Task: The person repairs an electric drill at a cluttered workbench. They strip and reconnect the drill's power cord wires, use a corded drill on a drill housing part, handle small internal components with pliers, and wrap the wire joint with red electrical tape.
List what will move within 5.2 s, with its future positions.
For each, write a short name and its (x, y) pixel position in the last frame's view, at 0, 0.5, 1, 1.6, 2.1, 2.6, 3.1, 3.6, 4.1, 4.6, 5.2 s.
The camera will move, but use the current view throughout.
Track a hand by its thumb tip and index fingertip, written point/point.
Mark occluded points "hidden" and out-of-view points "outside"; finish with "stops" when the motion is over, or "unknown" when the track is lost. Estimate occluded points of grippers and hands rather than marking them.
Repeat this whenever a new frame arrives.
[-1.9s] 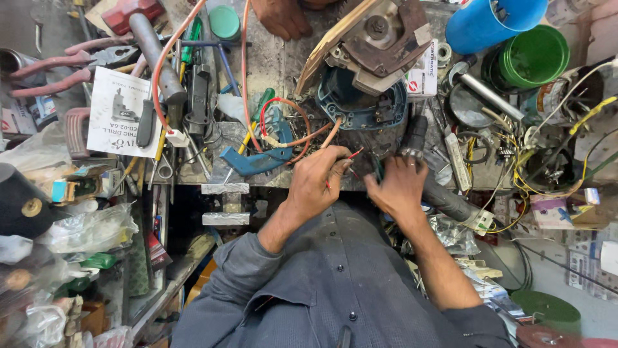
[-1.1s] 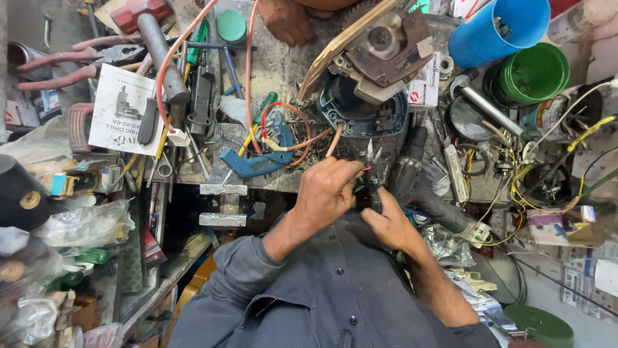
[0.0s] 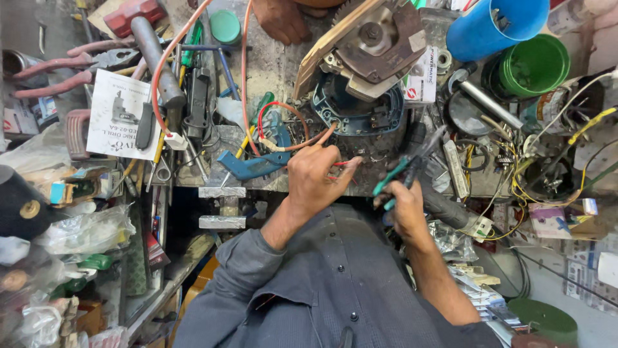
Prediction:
green-handled snips: (406, 169) (375, 171) (363, 170) hidden hidden hidden hidden (410, 160) (415, 153) (416, 150) (421, 148)
orange power cord: (326, 136) (332, 133) (329, 128) (354, 136) (376, 123) (374, 120) (357, 121) (349, 124) (351, 126) (359, 127) (361, 121)
left hand: (356, 164)/(334, 168) (334, 186)/(330, 161) (323, 171)/(321, 148) (384, 161)/(396, 129) (421, 131)/(433, 115) (417, 127)/(430, 112) (410, 123)/(413, 116) (404, 126)/(403, 121) (407, 132)/(409, 124) (426, 142)/(415, 129) (437, 146)/(413, 131)
right hand: (389, 184)/(387, 170) (366, 178)/(387, 165) (370, 146)/(374, 132) (411, 135)/(402, 131) (431, 127)/(431, 121) (484, 100)/(473, 100) (364, 181)/(382, 149) (403, 184)/(401, 166) (401, 184)/(395, 162) (416, 177)/(424, 151) (418, 178)/(410, 158)

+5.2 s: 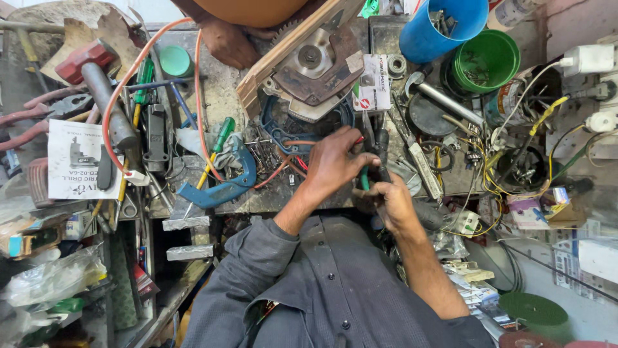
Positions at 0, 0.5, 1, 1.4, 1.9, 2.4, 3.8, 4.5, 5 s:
green-handled snips: (372, 159) (406, 153) (405, 172) stops
orange power cord: (301, 143) (298, 143) (293, 150) (291, 153) stops
red wire with white taped joint: (301, 164) (301, 164) (334, 167) (329, 175) (322, 172) (334, 175) (317, 182) (325, 173) (324, 172)
left hand: (378, 160)/(354, 147) (367, 157)/(350, 146) (343, 165)/(336, 144) (338, 166)/(334, 145) (329, 155)/(332, 151) (339, 160)/(348, 150) (330, 171)/(337, 163) (333, 168)/(339, 159) (331, 166)/(336, 158)
right hand: (372, 190)/(364, 170) (400, 172)/(409, 159) (350, 163)/(350, 145) (343, 161)/(345, 152) (331, 165)/(333, 145) (357, 166)/(354, 156) (352, 167)/(353, 160) (347, 165)/(351, 159) (352, 164)/(354, 153)

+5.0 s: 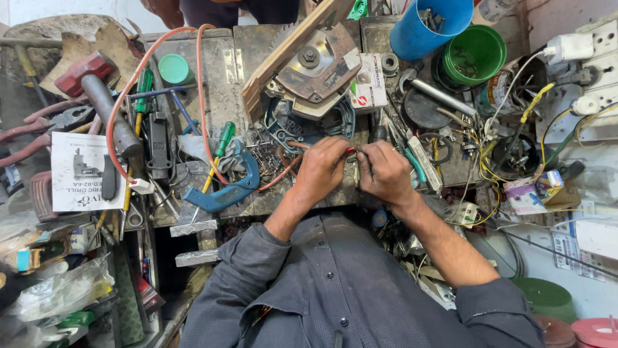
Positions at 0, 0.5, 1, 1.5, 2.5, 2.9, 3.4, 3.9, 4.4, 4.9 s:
red electrical tape roll: hidden hidden hidden hidden hidden hidden hidden (451, 147) (342, 170) (340, 165)
orange power cord: (299, 145) (296, 145) (298, 150) (295, 147) (283, 186) (284, 184) (281, 182) (272, 185) stops
red wire with white taped joint: (351, 152) (348, 151) (343, 154) (343, 149) (341, 156) (343, 156) (340, 160) (331, 162) (322, 156) (327, 155)
left hand: (343, 157)/(348, 148) (340, 156)/(345, 146) (341, 159)/(341, 154) (338, 154)/(337, 153) (339, 159)/(338, 152) (339, 159)/(338, 153) (343, 162)/(334, 160) (327, 162)/(327, 155) (332, 166)/(330, 150) (329, 165)/(328, 150)
right hand: (362, 155)/(363, 144) (365, 158)/(360, 147) (354, 154)/(361, 156) (353, 151)/(346, 142) (385, 142)/(382, 132) (455, 130)/(453, 124) (432, 147)/(429, 126) (442, 155)/(450, 146) (347, 184)/(350, 180) (336, 179)/(347, 174)

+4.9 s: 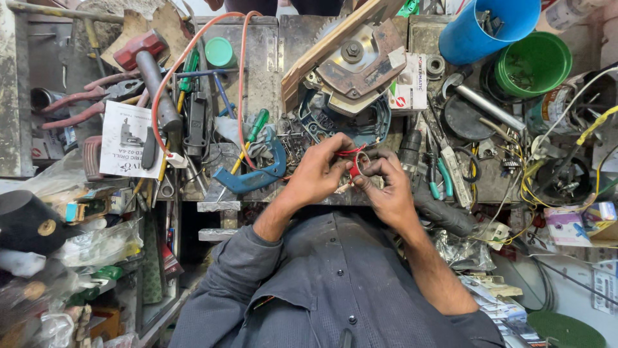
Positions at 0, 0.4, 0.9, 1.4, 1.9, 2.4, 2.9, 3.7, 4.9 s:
red electrical tape roll: (360, 167) (359, 165) (365, 158) (368, 154) (379, 133) (376, 151) (379, 151) (383, 166) (362, 135)
orange power cord: (289, 177) (290, 177) (297, 167) (309, 176) (316, 172) stops
red wire with white taped joint: (348, 155) (348, 155) (353, 182) (368, 147) (369, 158) (376, 159) (372, 180) (370, 157) (374, 158)
left hand: (348, 165)/(349, 150) (350, 162)/(352, 144) (357, 152)/(358, 145) (369, 152)/(367, 145) (375, 157)/(373, 152) (365, 159)/(371, 144) (372, 144)/(374, 141) (368, 153)/(372, 146) (370, 156)/(374, 146)
right hand: (354, 180)/(366, 176) (360, 172)/(363, 176) (376, 166)/(367, 167) (366, 164)/(363, 161) (384, 148)/(377, 135) (391, 150)/(374, 143) (383, 156)/(377, 132) (390, 146)/(374, 139) (369, 151)/(365, 142)

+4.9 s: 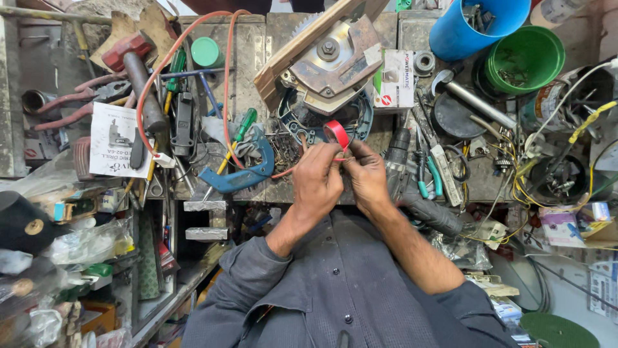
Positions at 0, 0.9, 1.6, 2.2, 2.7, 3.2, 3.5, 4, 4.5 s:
red electrical tape roll: (336, 135) (339, 162) (326, 139) (341, 168) (341, 162) (356, 156) (355, 167) (353, 188) hidden
orange power cord: (282, 173) (276, 178) (273, 181) (264, 184) (224, 170) (291, 182) (289, 188) (270, 205) (265, 210)
red wire with white taped joint: (340, 159) (330, 155) (327, 160) (321, 164) (324, 191) (342, 193) (336, 197) (315, 214) (321, 216)
left hand: (337, 157)/(340, 148) (333, 149)/(335, 147) (326, 157)/(329, 150) (320, 158)/(325, 151) (336, 152)/(330, 151) (358, 148)/(353, 148) (356, 149)/(352, 149) (335, 164)/(334, 162) (332, 181)/(334, 175)
right hand: (343, 152)/(340, 143) (351, 161)/(343, 139) (332, 153)/(329, 147) (343, 157)/(334, 149) (345, 169)/(346, 140) (359, 165)/(353, 148) (357, 159)/(357, 155) (321, 205)/(326, 202) (412, 171)/(421, 158)

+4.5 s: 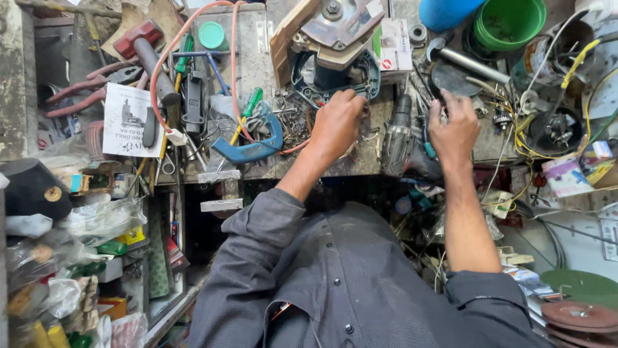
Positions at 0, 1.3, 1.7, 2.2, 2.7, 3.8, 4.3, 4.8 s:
circular saw with open blue housing: (328, 46) (328, 46) (337, 41) (333, 31) (335, 23) (325, 15) stops
orange power cord: (295, 148) (314, 80) (265, 113) (268, 116) (295, 113) (279, 115) (269, 113) (279, 115)
red wire with white taped joint: (350, 148) (352, 96) (332, 105) (337, 105) (359, 107) (347, 106) (331, 107) (340, 114)
left hand: (359, 112)/(361, 103) (316, 71)/(321, 63) (317, 80)/(319, 73) (320, 79)/(320, 73) (355, 75)/(347, 54) (351, 73)/(344, 56) (344, 79)/(329, 59) (352, 91)/(335, 69)
right hand: (435, 97)/(442, 83) (399, 53)/(403, 42) (349, 51)/(347, 46) (354, 41)/(340, 42) (364, 46)/(353, 41) (344, 139)/(335, 126) (348, 130)/(349, 122) (370, 95)/(370, 89)

